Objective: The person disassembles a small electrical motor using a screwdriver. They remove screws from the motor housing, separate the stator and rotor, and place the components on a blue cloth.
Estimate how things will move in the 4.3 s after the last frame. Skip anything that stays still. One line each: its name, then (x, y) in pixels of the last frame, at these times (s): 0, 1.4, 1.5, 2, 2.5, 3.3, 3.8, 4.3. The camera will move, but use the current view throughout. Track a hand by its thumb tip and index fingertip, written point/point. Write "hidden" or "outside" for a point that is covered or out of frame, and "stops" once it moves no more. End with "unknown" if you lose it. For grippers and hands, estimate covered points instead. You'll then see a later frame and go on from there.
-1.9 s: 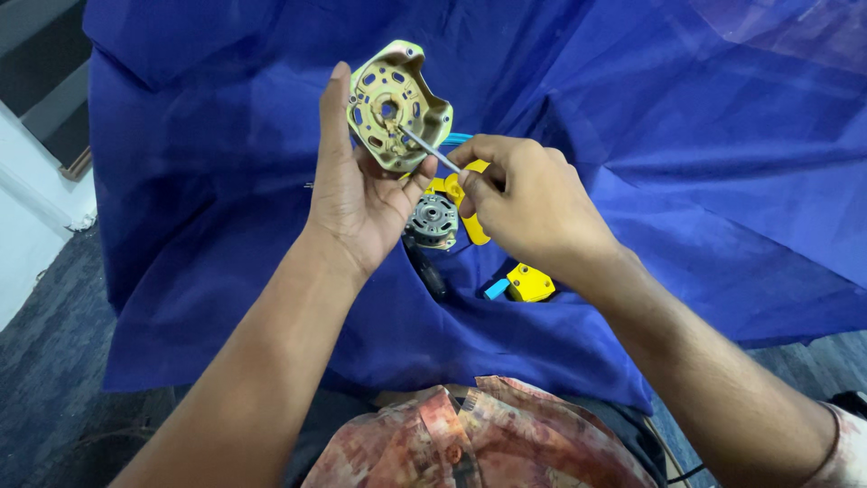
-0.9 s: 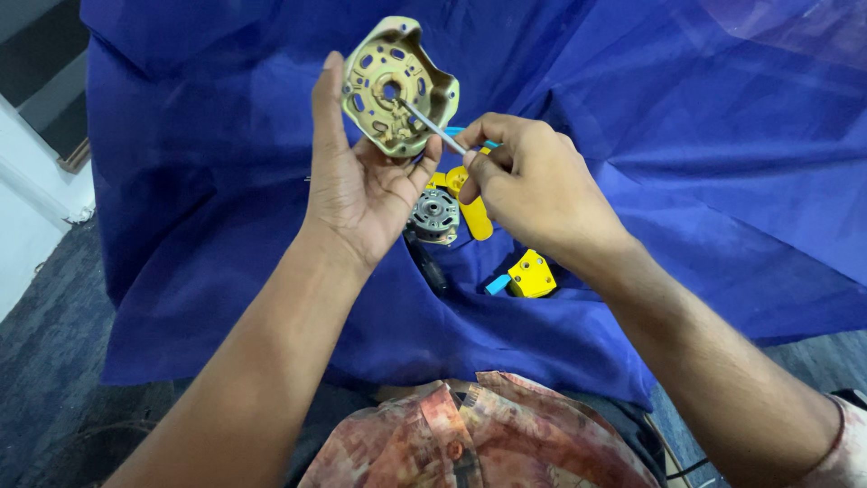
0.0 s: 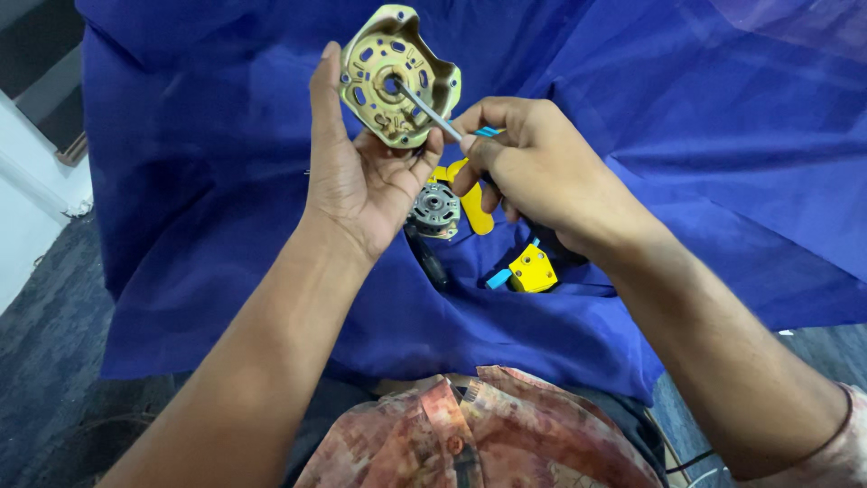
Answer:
brass-colored motor end cover: (398, 77) (400, 88) (403, 89) (401, 81) (379, 73) (383, 69) (340, 49) (321, 14)
black-handled flathead screwdriver: (474, 152) (482, 190) (479, 186) (473, 175) (477, 184) (473, 173) (475, 152) (475, 137)
left hand: (320, 41)/(409, 82) (329, 58)/(411, 89) (332, 65)/(413, 94) (328, 54)/(419, 89) (306, 40)/(394, 79) (309, 49)/(400, 84) (273, 53)/(352, 53) (244, 40)/(338, 17)
right hand: (469, 147)/(447, 151) (468, 154)/(454, 183) (465, 153)/(454, 181) (455, 145)/(443, 164) (457, 155)/(453, 188) (456, 137)/(445, 172) (461, 127)/(448, 154) (476, 101)/(451, 124)

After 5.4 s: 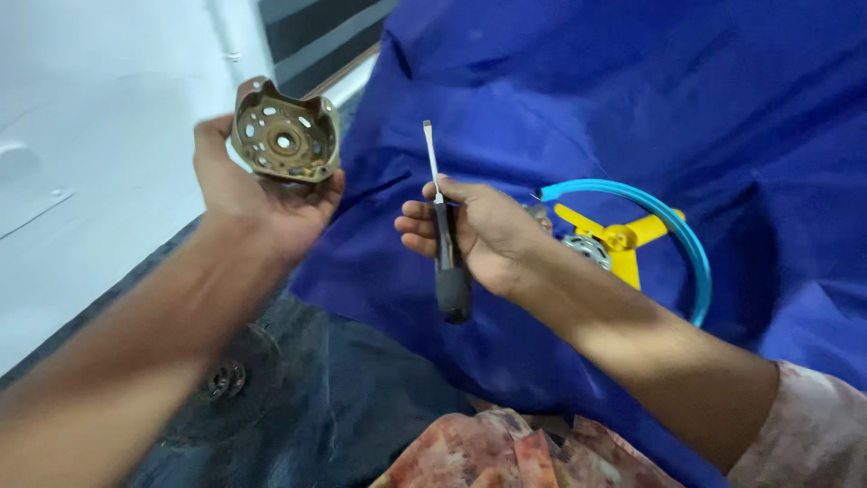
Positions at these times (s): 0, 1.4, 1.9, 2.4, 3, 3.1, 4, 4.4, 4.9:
brass-colored motor end cover: (286, 131) (257, 51) (390, 52) (426, 63) (420, 67) (424, 72) stops
black-handled flathead screwdriver: (442, 214) (443, 151) (527, 137) (512, 140) (530, 137) (532, 140) (532, 134) (509, 144) (511, 151)
left hand: (226, 114)/(303, 114) (173, 45)/(270, 26) (325, 25)/(401, 43) (358, 24)/(423, 51) (353, 29)/(423, 54) (358, 33)/(422, 58) (363, 36)/(428, 62) (357, 42)/(422, 59) (363, 42)/(428, 65)
right hand: (442, 175)/(427, 192) (434, 127)/(415, 141) (513, 125)/(491, 133) (497, 134)/(486, 134) (520, 141)/(506, 110) (525, 142)/(512, 108) (524, 137)/(516, 105) (504, 142)/(496, 116) (503, 151)/(490, 130)

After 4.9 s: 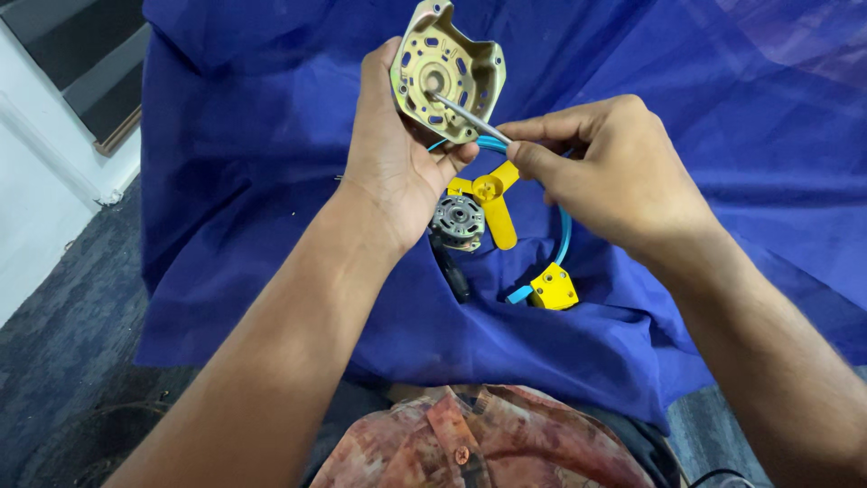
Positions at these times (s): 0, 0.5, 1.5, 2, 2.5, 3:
brass-colored motor end cover: (446, 75) (453, 73) (450, 58) (457, 61) (456, 70) (433, 66)
left hand: (386, 43)/(448, 66) (394, 42)/(459, 57) (380, 44)/(450, 36) (390, 51)/(457, 43) (400, 59)/(459, 58) (365, 59)/(434, 42)
right hand: (522, 153)/(508, 132) (517, 134)/(507, 111) (524, 140)/(513, 111) (524, 137)/(524, 110) (527, 139)/(524, 113) (531, 141)/(529, 119)

